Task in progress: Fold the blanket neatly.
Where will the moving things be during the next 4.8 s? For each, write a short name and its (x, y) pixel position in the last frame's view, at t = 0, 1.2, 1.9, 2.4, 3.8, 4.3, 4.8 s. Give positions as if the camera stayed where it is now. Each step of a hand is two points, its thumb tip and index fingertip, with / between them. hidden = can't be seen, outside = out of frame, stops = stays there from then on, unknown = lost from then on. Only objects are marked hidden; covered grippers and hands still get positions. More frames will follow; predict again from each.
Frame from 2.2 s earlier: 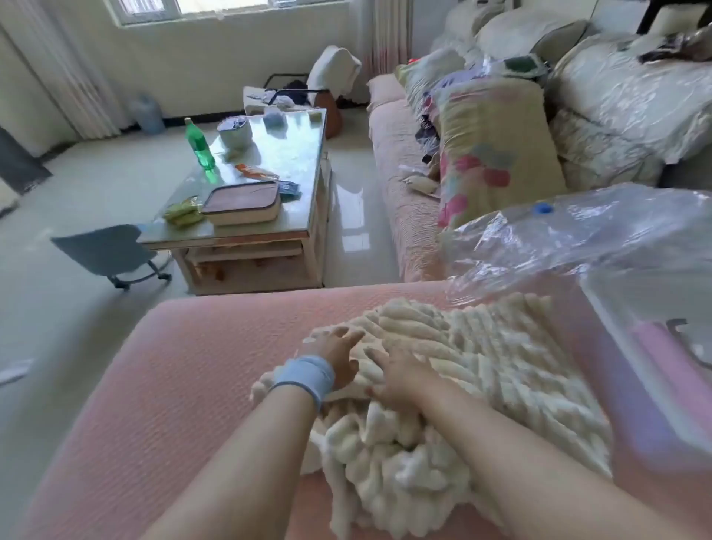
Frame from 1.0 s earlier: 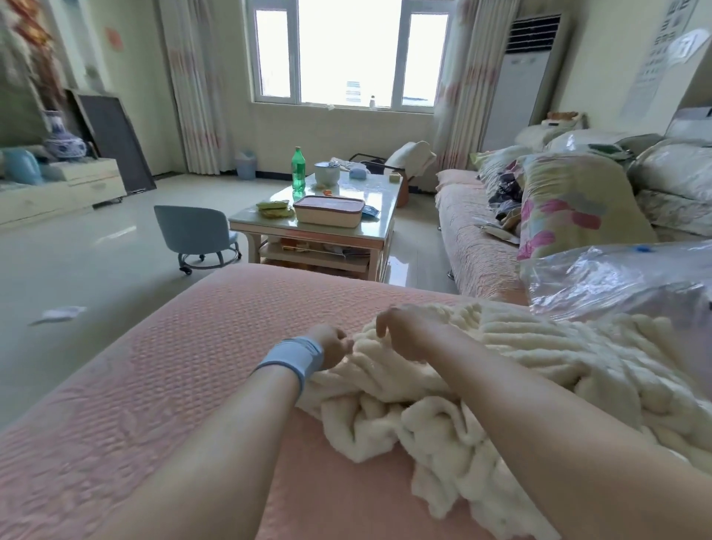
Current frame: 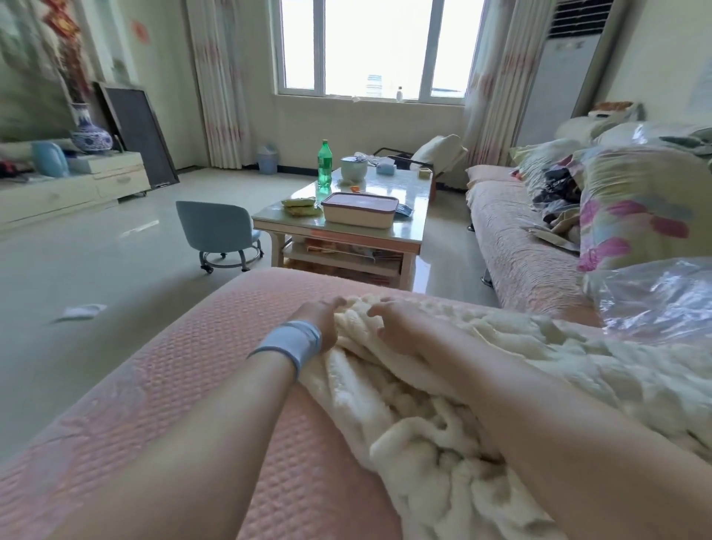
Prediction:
cream ribbed plush blanket: (501, 406) (640, 537) (580, 448) (610, 525) outside (477, 439) (454, 403)
left hand: (325, 325)/(344, 295) outside/(483, 476) (421, 503)/(416, 437) outside outside (363, 381)/(342, 339) (335, 350)/(328, 342)
right hand: (383, 327)/(367, 309) (626, 490)/(602, 458) (446, 472)/(438, 455) outside (395, 520)/(358, 488) (380, 341)/(371, 316) (359, 336)/(345, 319)

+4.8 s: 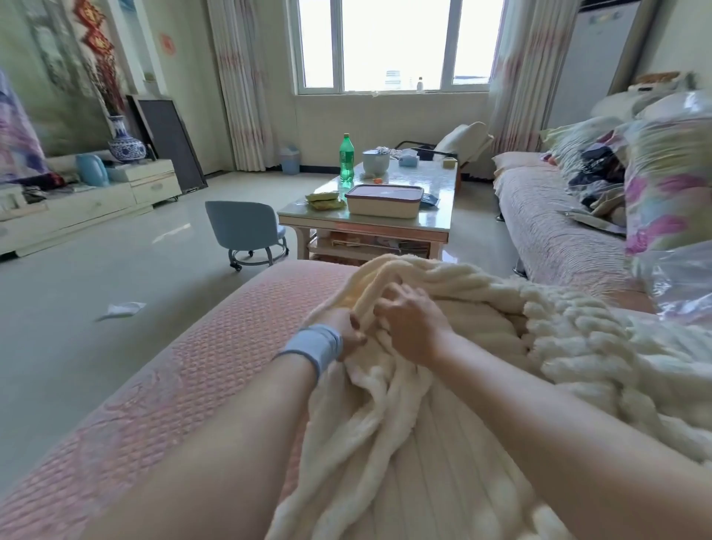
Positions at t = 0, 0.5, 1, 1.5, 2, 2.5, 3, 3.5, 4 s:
cream ribbed plush blanket: (495, 390) (474, 390) (463, 387) (457, 393) (511, 476) outside (602, 523) (569, 507) outside
left hand: (366, 336)/(358, 328) (311, 333)/(319, 333) (296, 357)/(293, 364) (260, 336)/(249, 339) outside outside outside outside/(330, 501) outside
right hand: (390, 321)/(375, 304) (357, 340)/(349, 336) (317, 368)/(313, 355) (290, 394)/(294, 366) outside/(241, 513) outside outside outside/(420, 521) outside

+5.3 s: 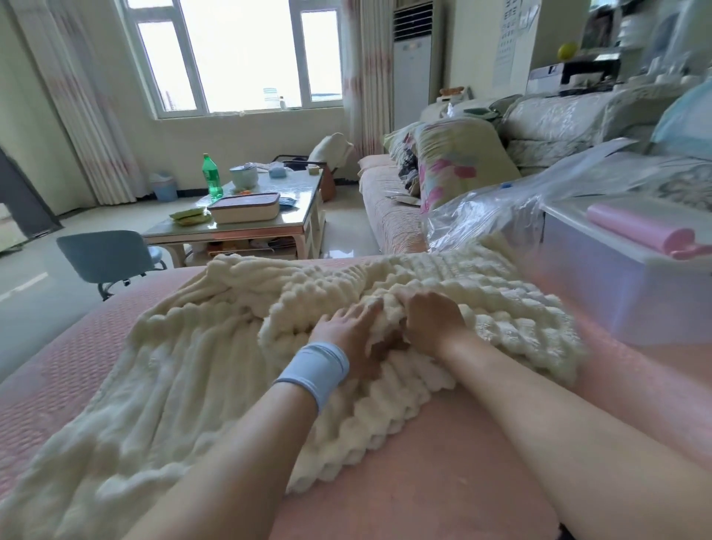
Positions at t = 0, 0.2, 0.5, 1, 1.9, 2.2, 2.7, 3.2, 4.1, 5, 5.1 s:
cream ribbed plush blanket: (311, 351) (331, 340) (333, 328) (323, 315) (341, 342) (354, 348) (354, 349) (375, 351) (376, 376) (361, 382) (354, 383)
left hand: (378, 360)/(377, 296) (350, 331)/(363, 322) (357, 253)/(357, 251) (418, 269)/(427, 245) (513, 390)/(505, 373) (469, 390)/(477, 361) (511, 409)/(486, 360) (584, 382)/(572, 374) (341, 493)/(343, 419) (150, 439)/(190, 432) (117, 440)/(139, 422)
right hand: (407, 315)/(397, 303) (474, 334)/(476, 316) (469, 275)/(471, 273) (445, 269)/(431, 239) (605, 370)/(589, 345) (590, 381)/(591, 327) (551, 387)/(554, 378) (618, 374)/(587, 349) (413, 471)/(394, 411) (168, 477)/(180, 427) (114, 535)/(128, 444)

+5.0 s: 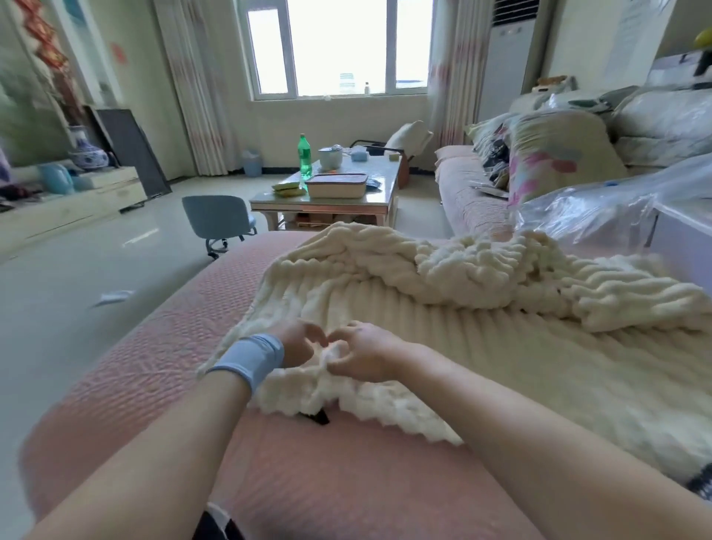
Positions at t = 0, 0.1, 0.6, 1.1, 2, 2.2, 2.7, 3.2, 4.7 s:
cream ribbed plush blanket: (473, 328) (463, 331) (394, 322) (406, 324) (466, 330) (478, 328) (492, 324) (521, 239) (470, 289)
left hand: (303, 343)/(328, 345) (276, 341)/(286, 334) (224, 330)/(245, 308) (232, 329)/(231, 313) (415, 263)/(407, 259) (515, 258)/(512, 221) (495, 294)/(490, 286) (485, 110)/(485, 98) (492, 247)/(508, 243)
right hand: (327, 366)/(326, 338) (288, 397)/(288, 343) (240, 349)/(244, 345) (272, 334)/(264, 328) (554, 307)/(555, 268) (585, 319)/(588, 268) (613, 329)/(613, 309) (577, 137)/(598, 122) (553, 273)/(551, 256)

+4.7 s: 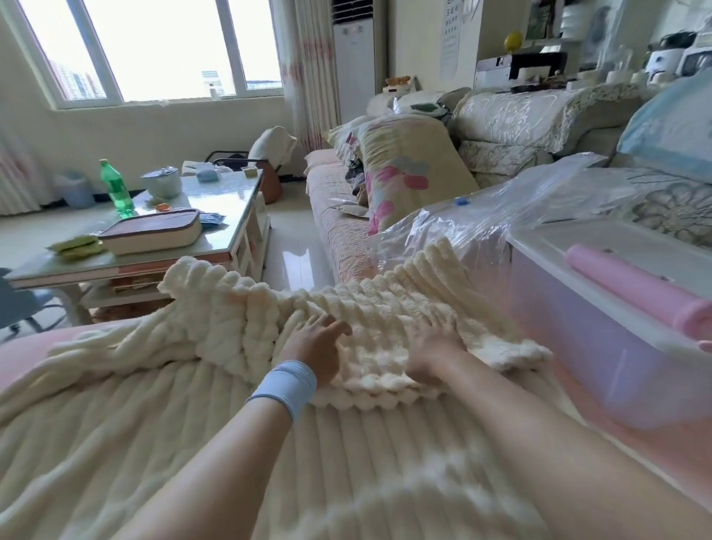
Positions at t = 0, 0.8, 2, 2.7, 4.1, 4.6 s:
cream ribbed plush blanket: (311, 412) (225, 420) (167, 457) (153, 432) (169, 483) (182, 495)
left hand: (330, 343)/(353, 328) (177, 354)/(187, 302) outside (7, 348)/(30, 346) outside (4, 456)/(34, 422)
right hand: (415, 358)/(411, 325) (228, 342)/(217, 337) outside/(46, 376) (33, 345)/(78, 343) (63, 499)/(61, 443) (217, 425)/(209, 405)

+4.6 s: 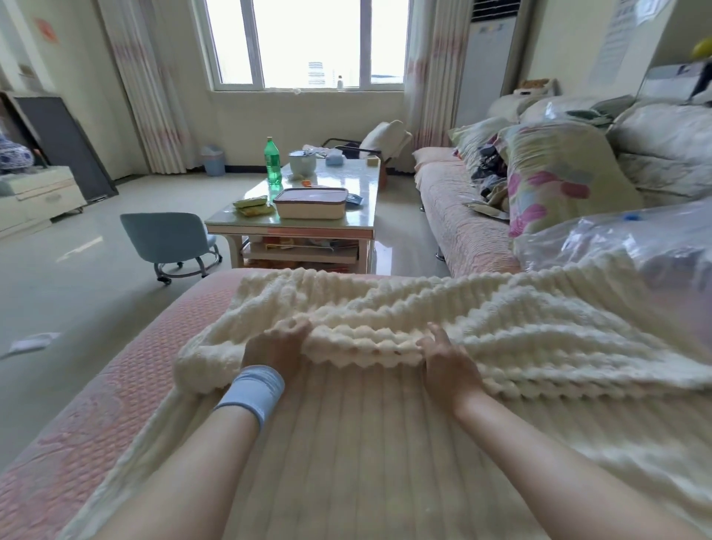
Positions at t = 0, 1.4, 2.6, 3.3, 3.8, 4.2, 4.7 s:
cream ribbed plush blanket: (412, 406) (384, 418) (411, 409) (493, 398) (487, 398) (498, 420) (524, 501)
left hand: (299, 342)/(311, 325) (267, 418)/(260, 366) (336, 373)/(329, 350) (518, 352)/(521, 344) (573, 395)/(556, 363) (598, 417)/(593, 394) outside
right hand: (434, 362)/(421, 346) (290, 380)/(293, 370) (369, 405)/(363, 347) (616, 367)/(598, 362) (703, 376)/(651, 357) outside/(685, 389) outside

